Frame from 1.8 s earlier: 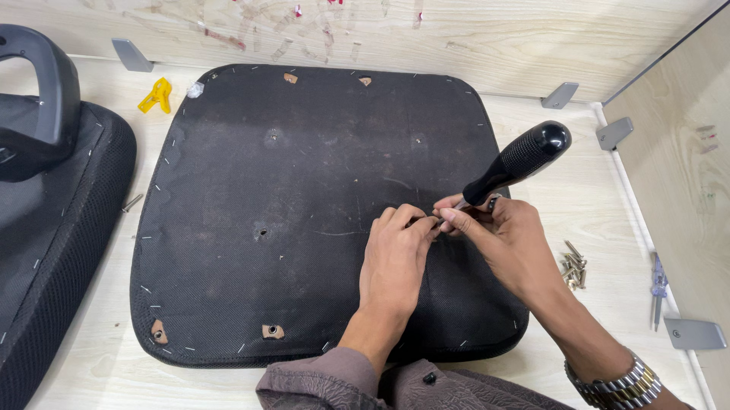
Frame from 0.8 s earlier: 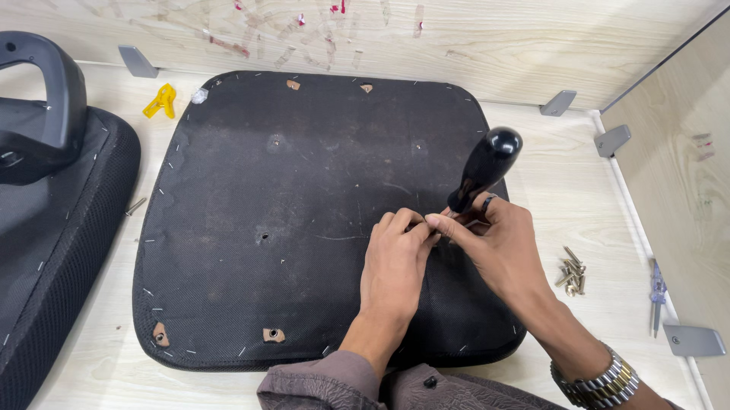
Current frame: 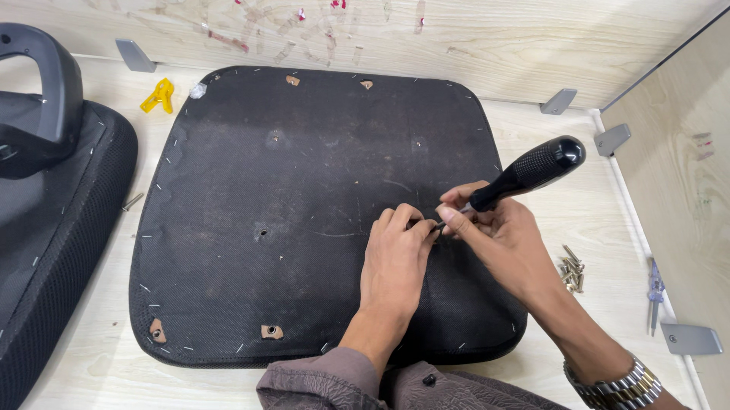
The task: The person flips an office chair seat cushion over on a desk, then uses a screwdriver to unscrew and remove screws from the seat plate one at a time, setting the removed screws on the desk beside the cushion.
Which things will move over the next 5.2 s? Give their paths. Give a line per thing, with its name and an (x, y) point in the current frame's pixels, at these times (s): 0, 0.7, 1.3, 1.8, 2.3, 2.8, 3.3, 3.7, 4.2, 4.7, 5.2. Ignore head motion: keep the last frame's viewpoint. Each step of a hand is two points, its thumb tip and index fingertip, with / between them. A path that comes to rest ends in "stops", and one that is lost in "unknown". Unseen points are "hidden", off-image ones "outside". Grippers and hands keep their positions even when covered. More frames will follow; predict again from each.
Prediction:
black-handled screwdriver: (521, 177) (514, 175) (508, 182) (518, 175) (518, 183) (498, 173) (491, 165) (502, 176) (501, 170) (531, 183) (527, 190)
right hand: (446, 212)/(447, 206) (449, 217)/(441, 207) (445, 219)/(437, 218) (447, 221)/(451, 221) (454, 221)/(449, 217) (452, 217)/(445, 213) (443, 214)/(438, 206) (446, 218)/(451, 218) (452, 221)/(446, 212) (454, 219)/(453, 213) (452, 224)/(457, 220)

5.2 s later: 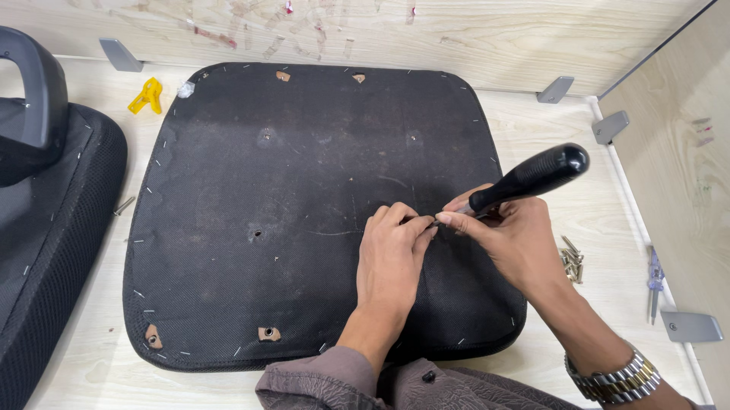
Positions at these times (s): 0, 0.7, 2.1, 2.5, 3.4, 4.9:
black-handled screwdriver: (521, 181) (519, 165) (500, 168) (496, 164) (511, 163) (497, 175)
left hand: (432, 230)/(429, 223) (433, 228)/(427, 223) (431, 228)/(427, 220) (430, 228)/(427, 218) (431, 227)/(430, 219) (485, 213)/(467, 187)
right hand: (447, 219)/(452, 213) (450, 217)/(448, 213) (441, 214)/(439, 209) (437, 208)/(437, 205) (436, 214)/(442, 204) (479, 182)/(501, 143)

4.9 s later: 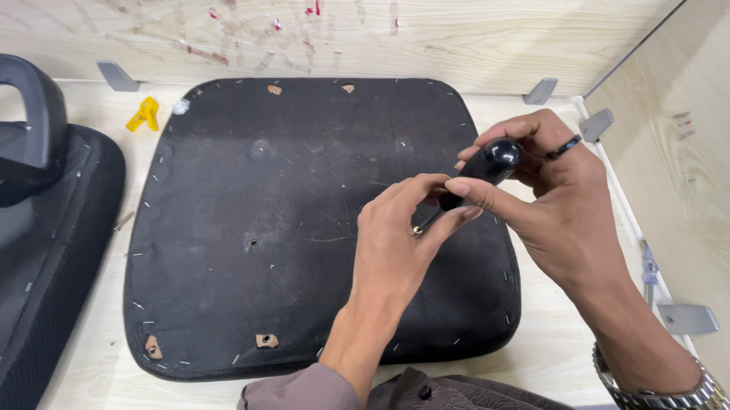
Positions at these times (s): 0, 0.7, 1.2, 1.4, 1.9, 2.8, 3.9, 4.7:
black-handled screwdriver: (478, 175) (464, 160) (471, 161) (475, 155) (469, 171) (462, 163) (445, 163) (452, 167)
left hand: (469, 214)/(451, 189) (454, 197)/(443, 178) (446, 196)/(440, 185) (445, 199)/(440, 184) (446, 212)/(437, 178) (454, 206)/(439, 179) (430, 214)/(428, 204) (424, 234)/(422, 222)
right hand: (458, 183)/(478, 145) (445, 191)/(443, 164) (439, 199)/(450, 189) (456, 193)/(453, 161) (443, 214)/(444, 187) (452, 200)/(442, 169) (434, 204)/(424, 184) (425, 207)/(433, 183)

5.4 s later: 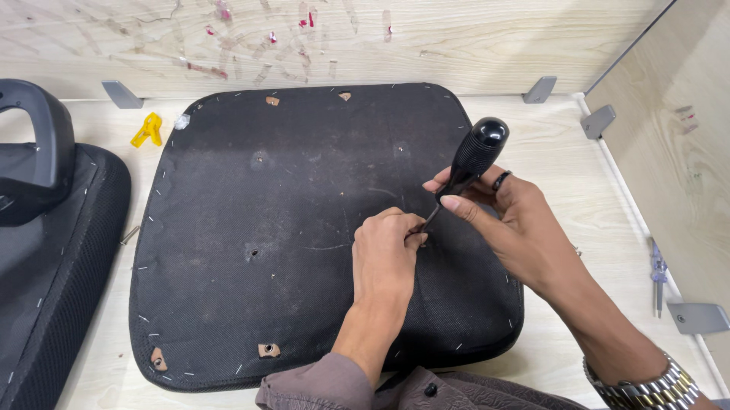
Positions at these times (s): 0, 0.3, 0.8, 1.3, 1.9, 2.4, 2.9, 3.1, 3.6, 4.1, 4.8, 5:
black-handled screwdriver: (470, 159) (472, 159) (467, 182) (469, 179) (493, 176) (468, 180) (446, 186) (457, 184) (469, 172) (464, 176) (482, 176) (490, 175)
left hand: (423, 232)/(424, 224) (424, 230)/(426, 220) (420, 230)/(423, 219) (423, 230)/(424, 220) (421, 229)/(422, 222) (434, 221)/(429, 218) (430, 236)/(422, 215) (438, 238)/(380, 175) (499, 166)/(476, 186) (491, 182)/(472, 194) (499, 187)/(488, 176) (512, 188)/(491, 171)
right hand: (449, 202)/(442, 182) (437, 202)/(446, 189) (426, 208)/(435, 192) (433, 214)/(437, 201) (442, 205)/(442, 192) (439, 217)/(428, 202) (427, 222)/(413, 191) (431, 223)/(420, 199) (465, 231)/(460, 223) (459, 223)/(465, 234) (456, 224)/(467, 233) (471, 222)/(464, 221)

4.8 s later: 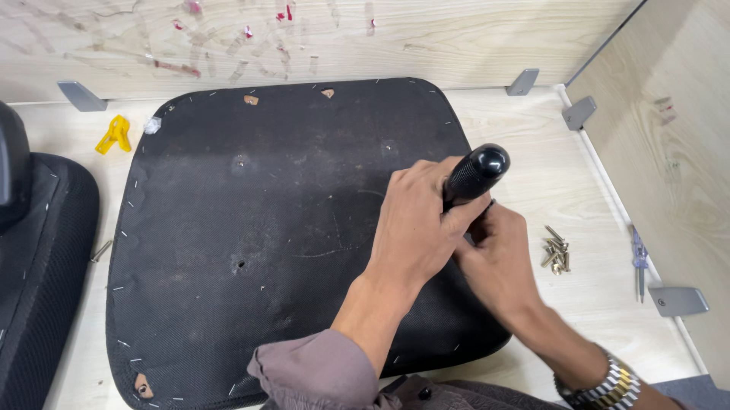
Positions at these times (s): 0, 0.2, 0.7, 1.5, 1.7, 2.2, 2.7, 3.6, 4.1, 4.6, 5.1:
black-handled screwdriver: (470, 179) (477, 178) (480, 176) (477, 172) (480, 175) (479, 169) (482, 174) (483, 191) (490, 209) (419, 231) (473, 194)
left hand: (489, 192)/(477, 180) (502, 193)/(479, 174) (513, 192)/(482, 147) (505, 182)/(466, 195) (504, 190)/(465, 204) (497, 194)/(477, 148) (499, 193)/(476, 149) (482, 214)/(477, 179) (481, 237)/(482, 198) (406, 246)/(409, 240) (416, 236)/(413, 240)
right hand: (444, 227)/(455, 237) (459, 225)/(452, 224) (465, 216)/(456, 203) (460, 217)/(458, 213) (455, 214)/(457, 215) (454, 211)/(454, 213) (474, 208)/(462, 194) (459, 219)/(461, 226) (459, 227)/(459, 216) (395, 248)/(399, 230) (480, 133)/(499, 186)

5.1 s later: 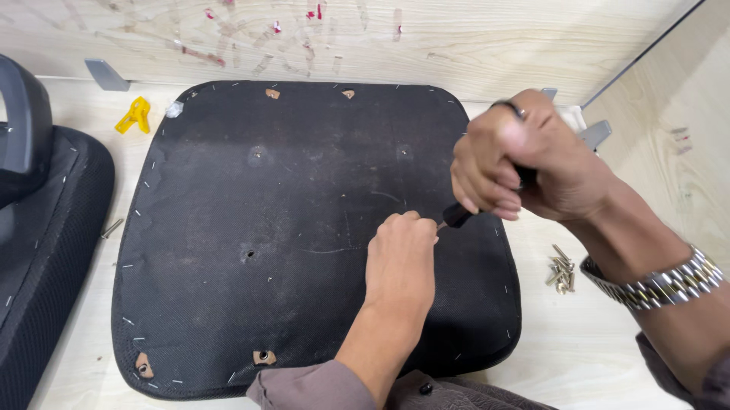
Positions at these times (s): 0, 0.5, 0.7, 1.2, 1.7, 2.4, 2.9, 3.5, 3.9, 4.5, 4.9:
black-handled screwdriver: (496, 191) (498, 198) (505, 197) (500, 201) (496, 179) (496, 182) (498, 182) (495, 195) (486, 197) (479, 194) (549, 204)
left hand: (427, 236)/(424, 240) (426, 238)/(428, 238) (429, 240)/(427, 240) (429, 240)/(427, 240) (429, 236)/(424, 237) (428, 238)/(424, 240) (430, 237)/(428, 235) (429, 238)/(429, 233) (427, 239)/(424, 233) (424, 242)/(422, 245) (420, 249)/(428, 231)
right hand: (509, 130)/(522, 186) (478, 153)/(515, 202) (491, 140)/(512, 203) (519, 124)/(506, 186) (484, 118)/(505, 184) (485, 134)/(511, 190) (540, 108)/(516, 162) (483, 135)/(495, 204) (487, 145)/(480, 216) (530, 150)/(475, 189) (625, 169)/(576, 182)

